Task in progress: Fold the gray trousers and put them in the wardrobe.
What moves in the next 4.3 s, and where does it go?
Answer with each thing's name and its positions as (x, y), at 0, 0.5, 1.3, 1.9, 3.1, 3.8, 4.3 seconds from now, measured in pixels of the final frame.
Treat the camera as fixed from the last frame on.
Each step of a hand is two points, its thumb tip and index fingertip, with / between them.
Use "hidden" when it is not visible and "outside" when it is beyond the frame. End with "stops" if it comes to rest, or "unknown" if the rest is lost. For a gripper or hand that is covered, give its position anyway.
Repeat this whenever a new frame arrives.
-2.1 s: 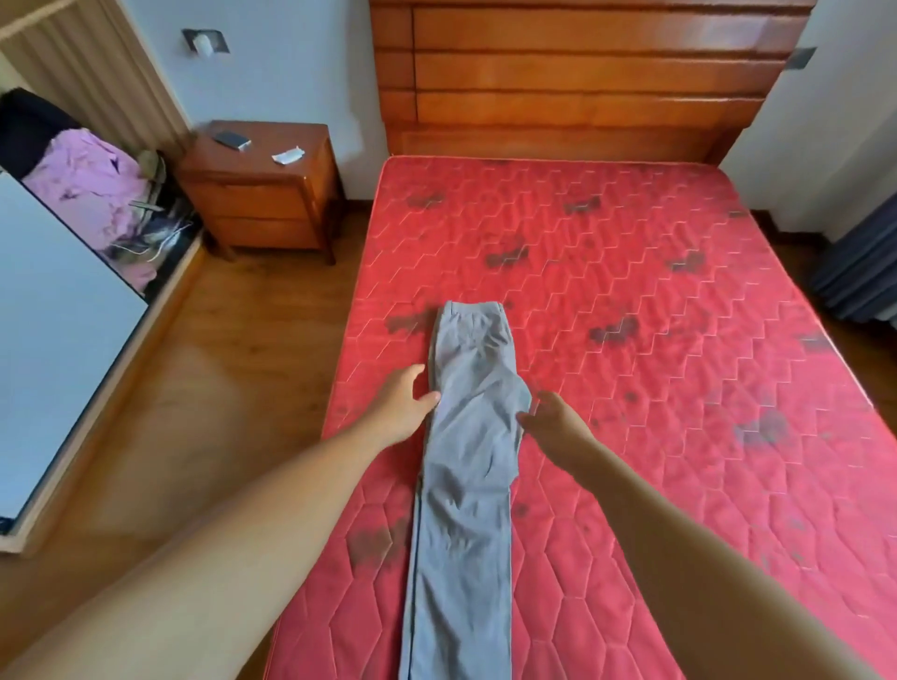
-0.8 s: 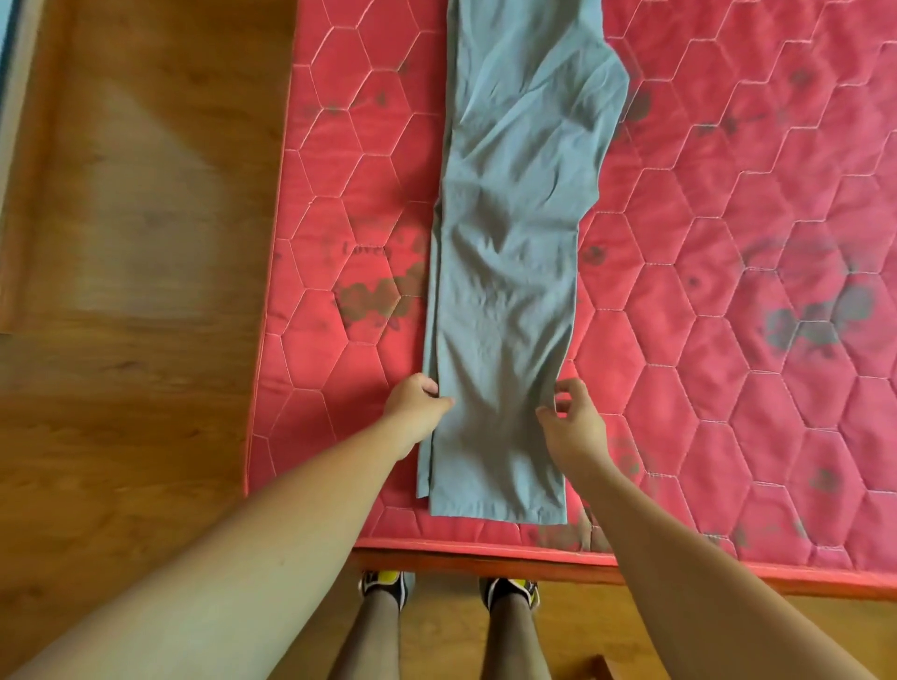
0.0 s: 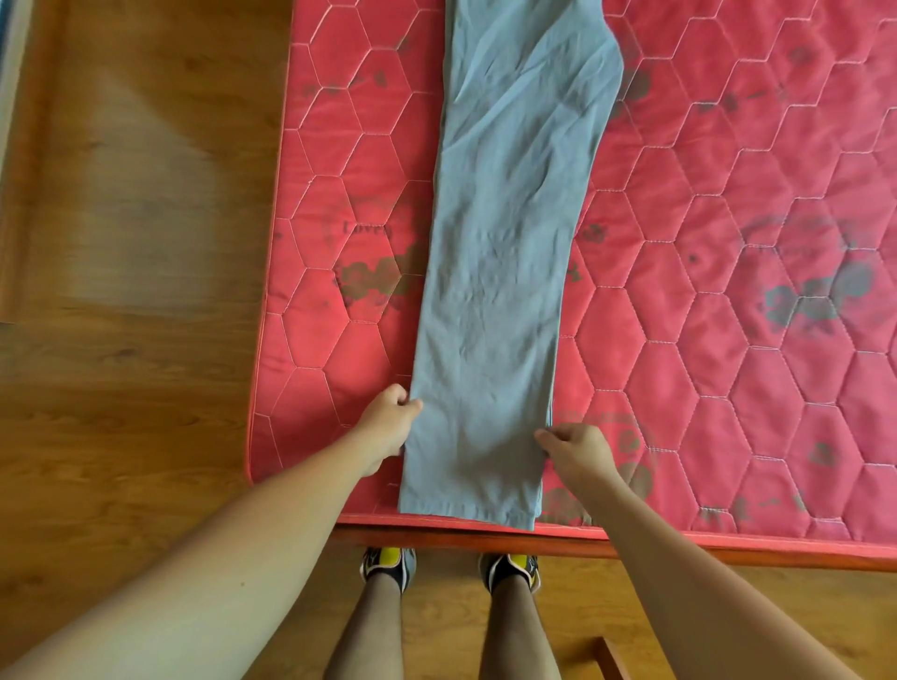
gray trousers: (510, 210) (508, 220) (520, 142) (511, 225) (514, 211) (515, 290) (512, 281)
left hand: (420, 399)/(414, 411) (442, 436)/(422, 454) (440, 258)/(441, 254) (445, 391)/(444, 388) (444, 366)/(446, 356) (452, 401)/(452, 402) (455, 245)/(432, 204)
right hand: (538, 433)/(542, 455) (534, 448)/(535, 463) (563, 251)/(566, 259) (523, 387)/(523, 388) (543, 374)/(538, 371) (532, 422)/(534, 428) (558, 253)/(571, 238)

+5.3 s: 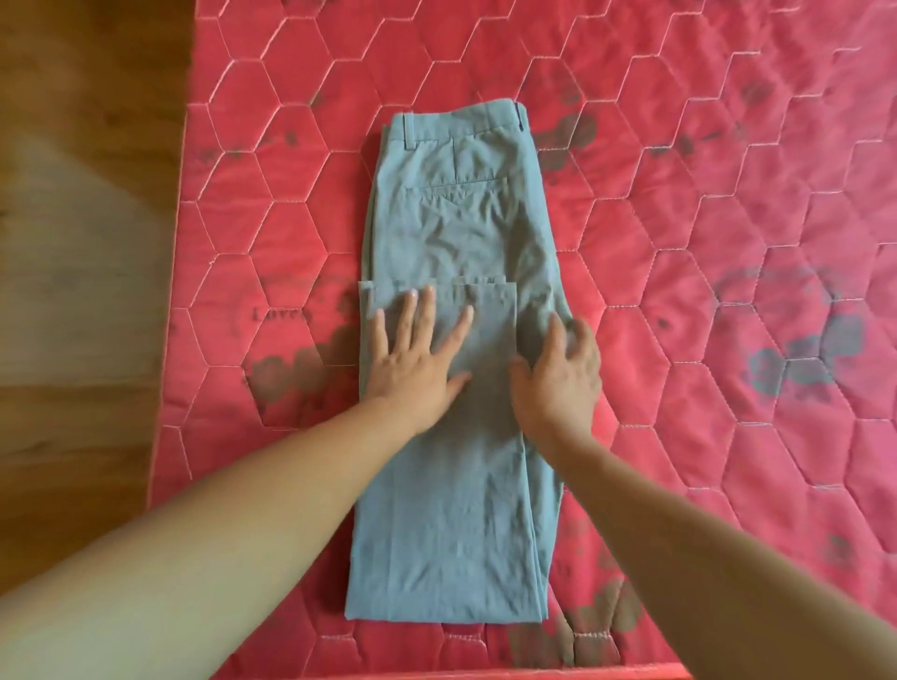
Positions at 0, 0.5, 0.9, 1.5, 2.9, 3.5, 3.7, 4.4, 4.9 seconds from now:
gray trousers: (462, 372) (472, 366) (470, 367) (467, 366) (456, 326) (459, 339) (456, 345) (465, 351) (465, 375)
left hand: (470, 371)/(463, 305) (483, 418)/(476, 344) (482, 419)/(478, 346) (462, 386)/(458, 328) (393, 372)/(374, 322) (383, 481)/(371, 479) (380, 488)/(353, 508) (392, 497)/(382, 481) (425, 523)/(416, 453)
right hand: (523, 361)/(555, 317) (550, 403)/(554, 412) (577, 334)/(587, 316) (576, 342)/(586, 309) (523, 355)/(546, 332) (520, 479)/(526, 488) (525, 483)/(536, 500) (526, 496)/(534, 496) (487, 516)/(496, 446)

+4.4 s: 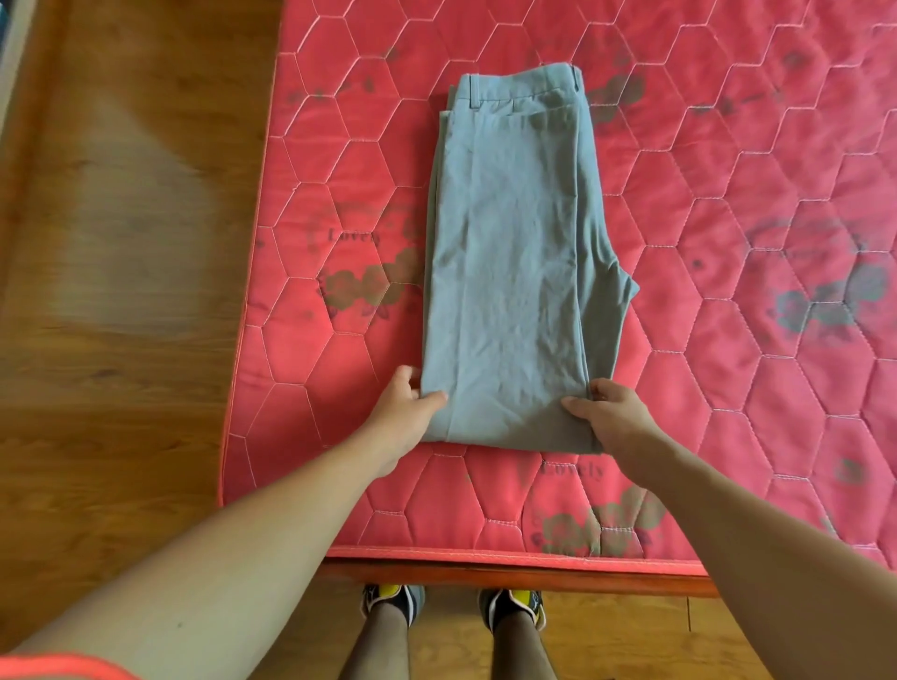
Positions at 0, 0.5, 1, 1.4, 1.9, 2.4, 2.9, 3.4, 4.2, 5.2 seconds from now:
gray trousers: (519, 269) (518, 291) (518, 291) (518, 291) (520, 283) (516, 285) (518, 285) (517, 275) (517, 275) (518, 296)
left hand: (447, 393)/(436, 383) (473, 421)/(470, 357) (491, 354)/(488, 302) (483, 169)/(474, 136) (460, 157)/(459, 134) (468, 162)/(461, 149) (454, 151)/(449, 143) (457, 160)/(447, 105) (486, 336)/(484, 291) (408, 392)/(456, 368)
right hand: (564, 405)/(571, 407) (529, 418)/(540, 357) (531, 353)/(548, 294) (569, 171)/(566, 128) (568, 168)/(558, 140) (549, 170)/(553, 155) (552, 166)/(559, 145) (550, 159)/(565, 92) (508, 357)/(527, 309) (609, 415)/(569, 384)

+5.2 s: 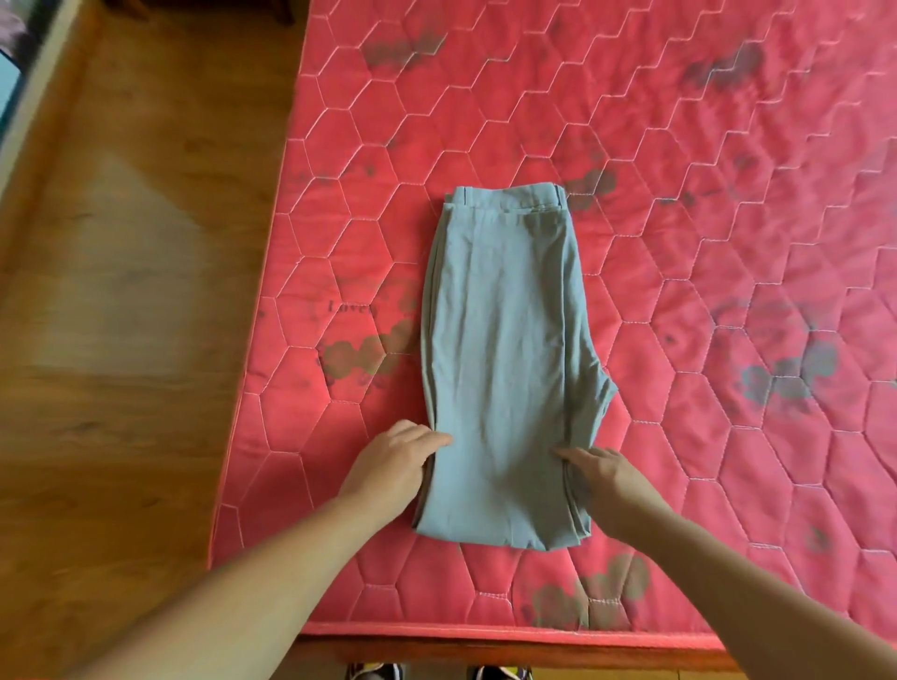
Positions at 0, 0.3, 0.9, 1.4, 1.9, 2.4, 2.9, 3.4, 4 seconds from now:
gray trousers: (507, 372) (508, 358) (508, 305) (498, 370) (506, 350) (500, 339) (500, 339) (500, 339) (502, 485)
left hand: (401, 463)/(448, 439) (433, 406)/(445, 395) (451, 365)/(430, 333) (425, 404)/(430, 393) (423, 330)/(429, 330) (444, 336)/(430, 283) (474, 360)/(471, 325) (488, 306)/(486, 261) (452, 405)/(454, 395)
right hand: (594, 486)/(555, 453) (594, 456)/(578, 443) (551, 383)/(570, 380) (551, 417)/(563, 437) (568, 342)/(572, 358) (547, 346)/(575, 293) (505, 369)/(524, 322) (499, 299)/(523, 253) (541, 428)/(539, 405)

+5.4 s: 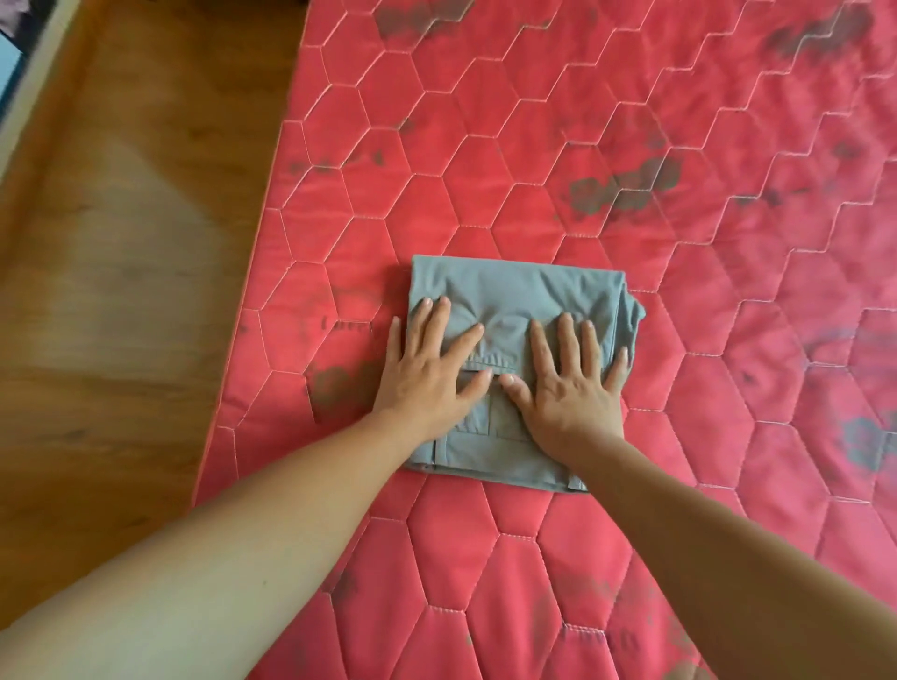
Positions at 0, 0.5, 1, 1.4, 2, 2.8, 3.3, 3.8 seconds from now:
gray trousers: (513, 367) (513, 367) (513, 367) (509, 385) hidden hidden hidden hidden
left hand: (483, 373)/(475, 323) (485, 342)/(465, 290) (451, 366)/(443, 325) (428, 381)/(440, 310) unknown
right hand: (507, 368)/(538, 323) (532, 336)/(557, 299) (562, 382)/(561, 358) (580, 383)/(565, 337) unknown

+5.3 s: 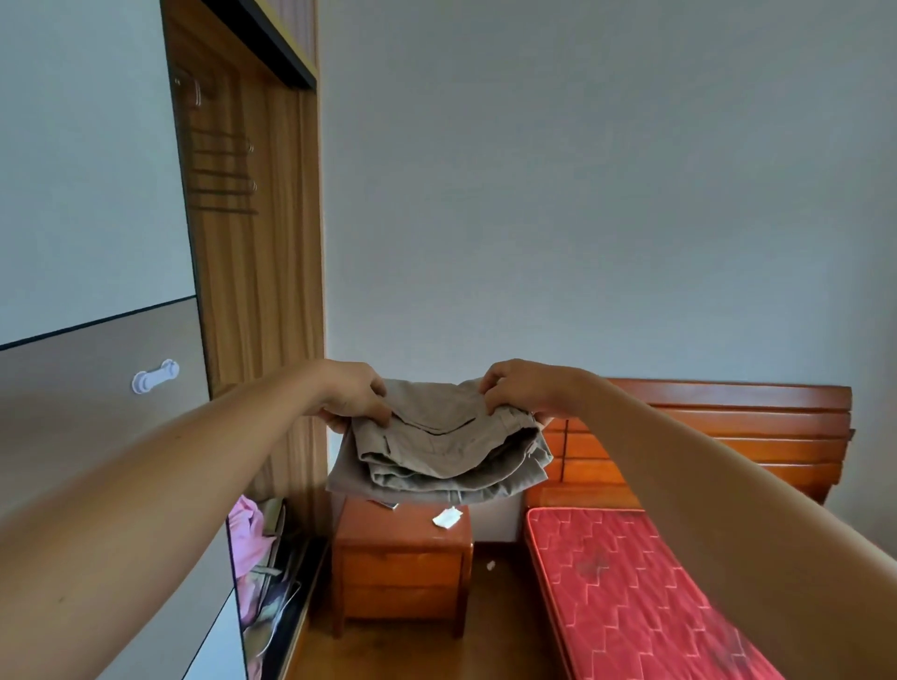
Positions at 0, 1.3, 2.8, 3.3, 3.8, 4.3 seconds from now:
gray trousers: (437, 439) (309, 363) (164, 405) stops
left hand: (394, 420)/(387, 400) (284, 360)/(280, 357) (136, 410)/(115, 408) (150, 415)/(115, 417) (161, 410)/(133, 415) (215, 380)/(215, 379)
right hand: (490, 407)/(481, 398) (321, 347)/(316, 350) (164, 391)/(163, 391) (156, 405)/(146, 399) (175, 402)/(168, 401) (241, 367)/(245, 366)

